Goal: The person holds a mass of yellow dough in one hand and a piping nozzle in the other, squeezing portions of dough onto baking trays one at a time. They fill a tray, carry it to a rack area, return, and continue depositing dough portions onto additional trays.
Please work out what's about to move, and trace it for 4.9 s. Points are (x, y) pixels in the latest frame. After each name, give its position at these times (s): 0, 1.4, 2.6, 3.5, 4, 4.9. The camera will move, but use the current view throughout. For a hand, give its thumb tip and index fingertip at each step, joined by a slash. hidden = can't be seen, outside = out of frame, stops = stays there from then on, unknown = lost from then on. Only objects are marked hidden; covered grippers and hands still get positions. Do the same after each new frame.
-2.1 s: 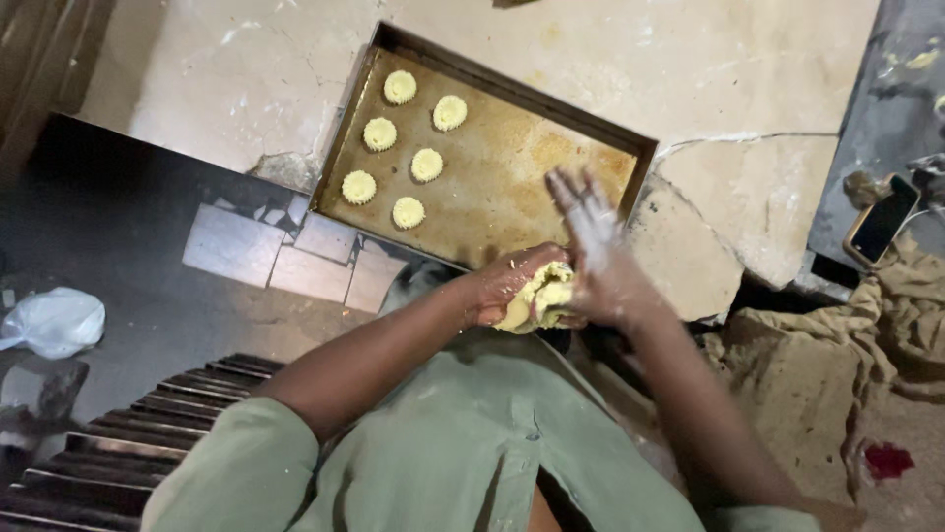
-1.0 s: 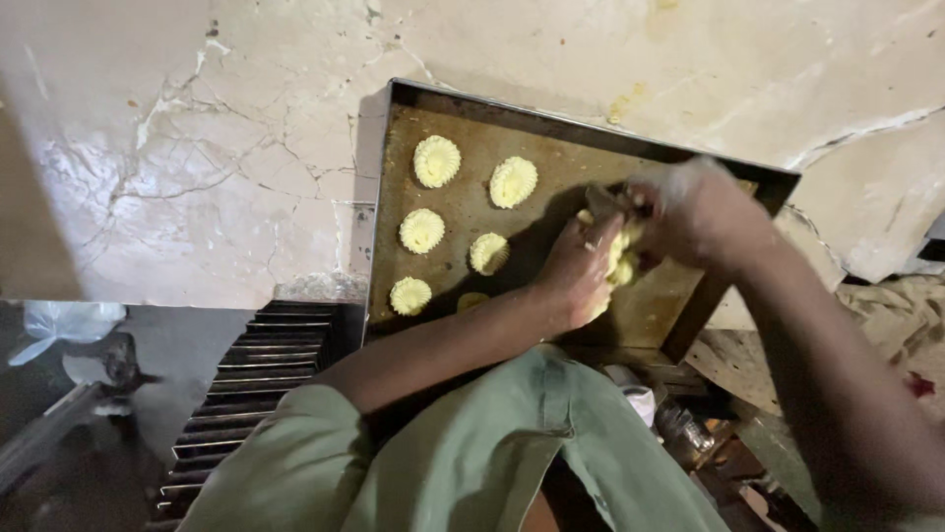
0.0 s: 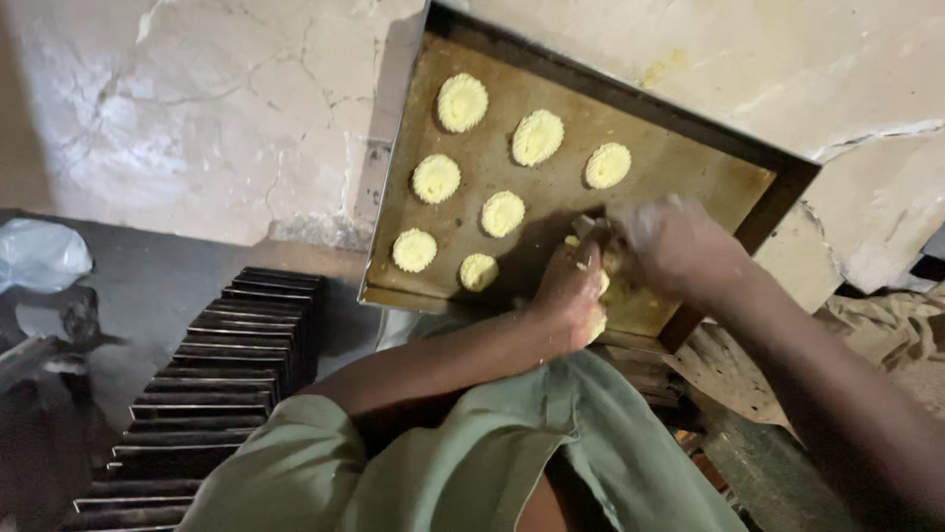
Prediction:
metal piping nozzle: (586, 229) (558, 270) (434, 217) (569, 238) (605, 208) (330, 230)
small yellow dough lump: (596, 288) (588, 325) (514, 242) (539, 261) (589, 262) (314, 285)
left hand: (594, 241)/(592, 267) (568, 275)/(591, 277) (460, 234)/(467, 180) (573, 289)/(571, 203) (630, 235)/(610, 212) (299, 230)/(355, 266)
right hand: (619, 276)/(620, 220) (563, 279)/(575, 269) (508, 283)/(484, 216) (556, 274)/(715, 123) (652, 241)/(651, 187) (369, 248)/(364, 139)

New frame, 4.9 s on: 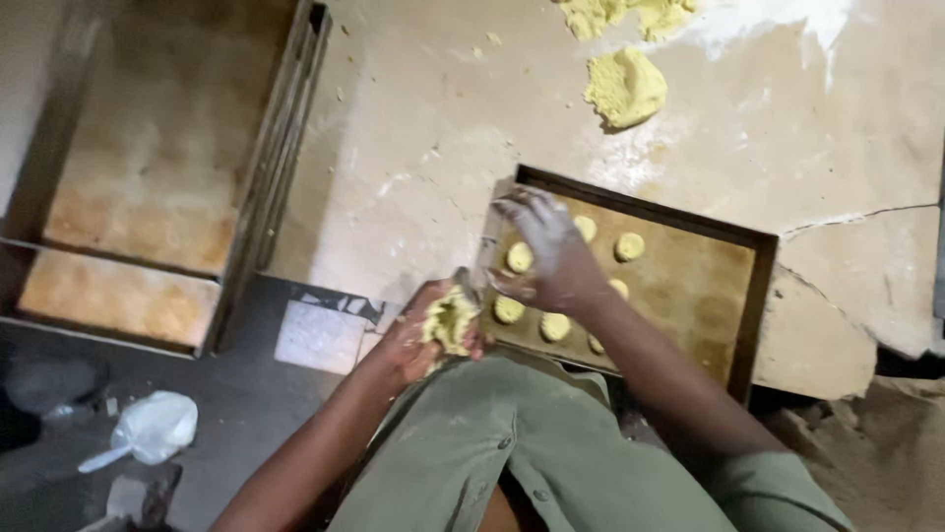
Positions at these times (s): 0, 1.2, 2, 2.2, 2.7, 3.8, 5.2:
metal baking tray: (628, 288) (628, 288) (628, 288) (628, 288) (628, 288) (694, 312) (560, 283)
metal piping nozzle: (464, 281) (444, 209) (355, 258) (326, 267) (309, 232) (645, 298) (651, 310)
large yellow dough lump: (626, 87) (528, 97) (433, 100) (405, 114) (415, 184) (669, 361) (661, 331)
small yellow dough lump: (449, 319) (458, 240) (375, 291) (348, 300) (345, 242) hidden hidden
left hand: (447, 278)/(475, 309) (446, 208)/(465, 229) (360, 259)/(379, 272) (333, 266)/(350, 277) (323, 225)/(343, 214) (661, 316)/(678, 315) (671, 312)/(686, 328)
right hand: (491, 277)/(498, 207) (487, 170)/(477, 115) (467, 77)/(463, 50) (429, 126)/(431, 70) (461, 157)/(432, 160) (835, 351)/(859, 352) (671, 289)/(672, 300)

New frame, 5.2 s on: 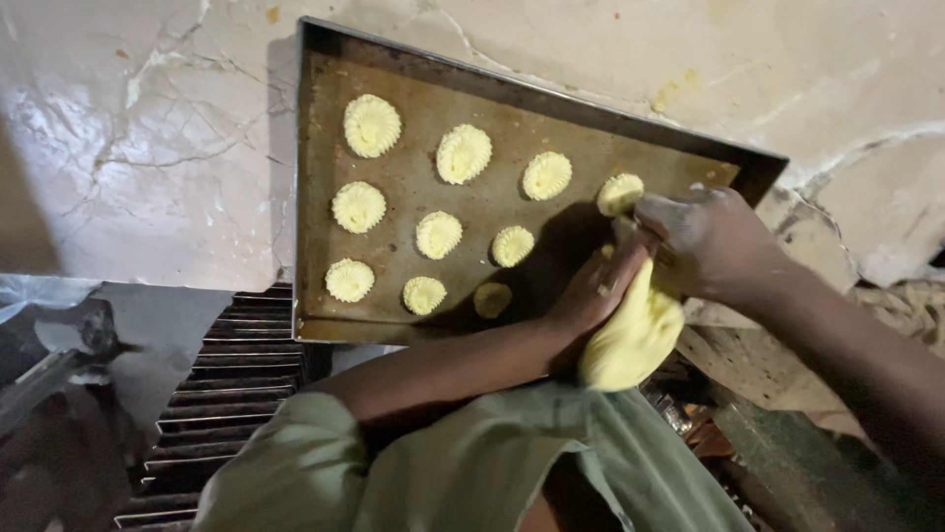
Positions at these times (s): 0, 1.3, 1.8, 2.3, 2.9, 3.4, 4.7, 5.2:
metal piping nozzle: (625, 231) (563, 304) (617, 267) (655, 248) (670, 246) (639, 260) (614, 294) (623, 327)
large yellow dough lump: (632, 334) (605, 378) (630, 356) (646, 330) (673, 342) (666, 346) (619, 362) (611, 390)
left hand: (649, 245)/(661, 259) (573, 303)/(600, 298) (629, 293)/(653, 266) (676, 268)/(671, 272) (689, 261)/(698, 277) (656, 279)/(676, 285) (612, 310)/(645, 310) (629, 338)/(661, 334)
right hand: (660, 222)/(656, 233) (587, 294)/(585, 281) (658, 354)/(668, 297) (722, 300)/(691, 260) (715, 261)/(713, 266) (668, 272)/(668, 267) (655, 400)/(659, 326) (661, 428)/(677, 360)

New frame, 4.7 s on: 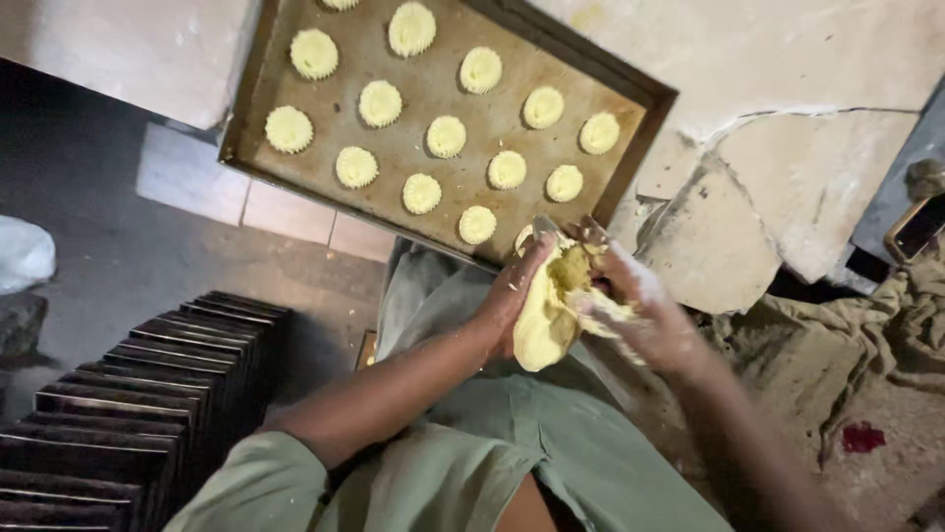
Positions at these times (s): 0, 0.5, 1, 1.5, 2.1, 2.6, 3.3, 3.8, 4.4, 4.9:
metal baking tray: (443, 121) (443, 121) (443, 121) (443, 121) (443, 121) (443, 121) (431, 123) (411, 277) (367, 415) (393, 434)
metal piping nozzle: (545, 231) (544, 228) (479, 181) (450, 141) (541, 195) (564, 247) (431, 245) (415, 374) (416, 379) (423, 366)
large yellow dough lump: (549, 307) (534, 308) (405, 254) (406, 234) (503, 281) (512, 312) (349, 266) (335, 358) (368, 390) (383, 376)
left hand: (542, 242)/(576, 256) (547, 231)/(582, 247) (466, 175)/(506, 246) (442, 150)/(474, 190) (554, 214)/(554, 231) (571, 255)/(571, 272) (427, 237)/(430, 298) (374, 400)/(381, 392) (416, 399)/(405, 382) (424, 376)/(408, 365)
right hand: (573, 304)/(578, 234) (573, 312)/(589, 242) (457, 244)/(519, 49) (485, 177)/(511, 150) (597, 212)/(602, 195) (578, 260)/(585, 192) (563, 262)/(569, 263) (339, 419)/(354, 418) (369, 433)/(359, 428) (350, 434)/(339, 425)

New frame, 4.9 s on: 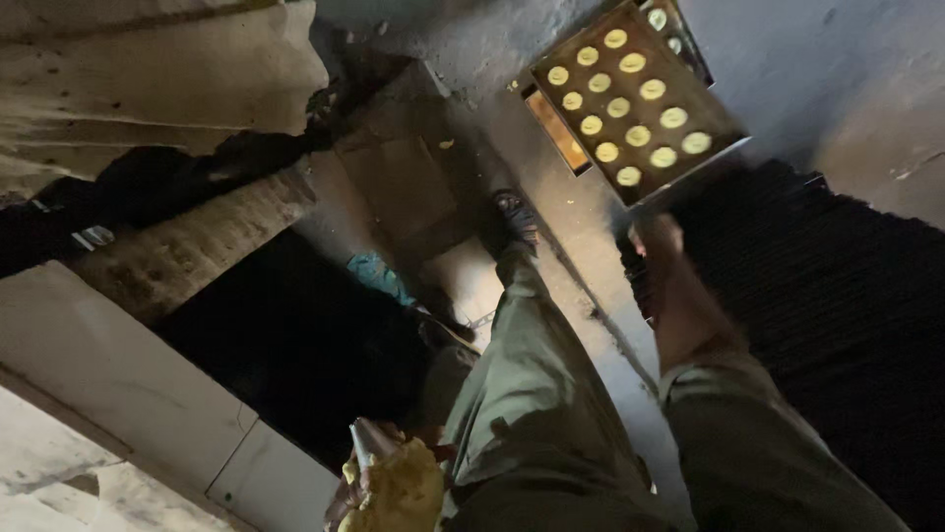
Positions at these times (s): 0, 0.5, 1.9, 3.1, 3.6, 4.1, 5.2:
metal baking tray: outside outside outside hidden outside (202, 502) outside
metal piping nozzle: (371, 440) (326, 493) outside outside outside outside outside
large yellow dough lump: (396, 491) outside outside outside outside outside outside
left hand: (375, 432)/(408, 404) (314, 494)/(364, 457) outside outside outside outside outside
right hand: (626, 209)/(629, 223) (510, 310)/(523, 300) outside unknown

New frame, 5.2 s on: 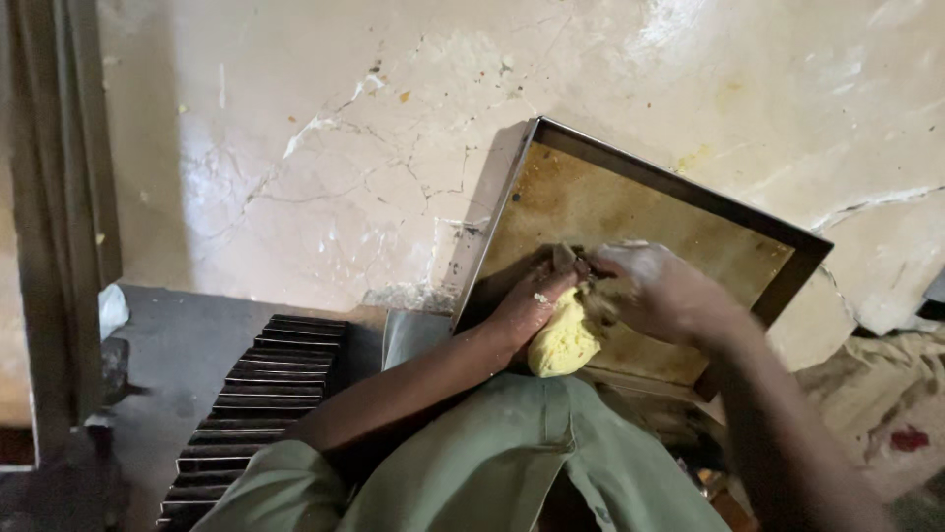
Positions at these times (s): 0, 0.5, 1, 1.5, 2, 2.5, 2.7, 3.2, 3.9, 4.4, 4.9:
metal piping nozzle: (564, 259) (574, 199) (568, 245) (531, 262) (518, 292) (515, 317) (551, 299) (606, 298) (620, 229) (586, 273) (577, 304)
large yellow dough lump: (564, 335) (605, 287) (594, 330) (578, 344) (562, 358) (554, 387) (580, 365) (603, 364) (662, 308) (625, 347) (611, 370)
left hand: (578, 266)/(596, 272) (589, 210)/(606, 221) (588, 246)/(603, 273) (542, 263)/(577, 273) (532, 297)/(550, 291) (513, 320)/(534, 308) (550, 308)/(580, 298) (613, 302)/(636, 309) (633, 230)/(654, 238) (600, 273)/(622, 273) (590, 307)/(613, 308)
right hand: (583, 290)/(583, 260) (609, 222)/(613, 212) (595, 265)/(588, 243) (558, 264)/(556, 256) (551, 319)/(539, 293) (546, 341)/(539, 305) (591, 354)/(580, 289) (640, 333)/(635, 284) (640, 235)/(638, 229) (612, 281)/(603, 268) (607, 324)/(593, 298)

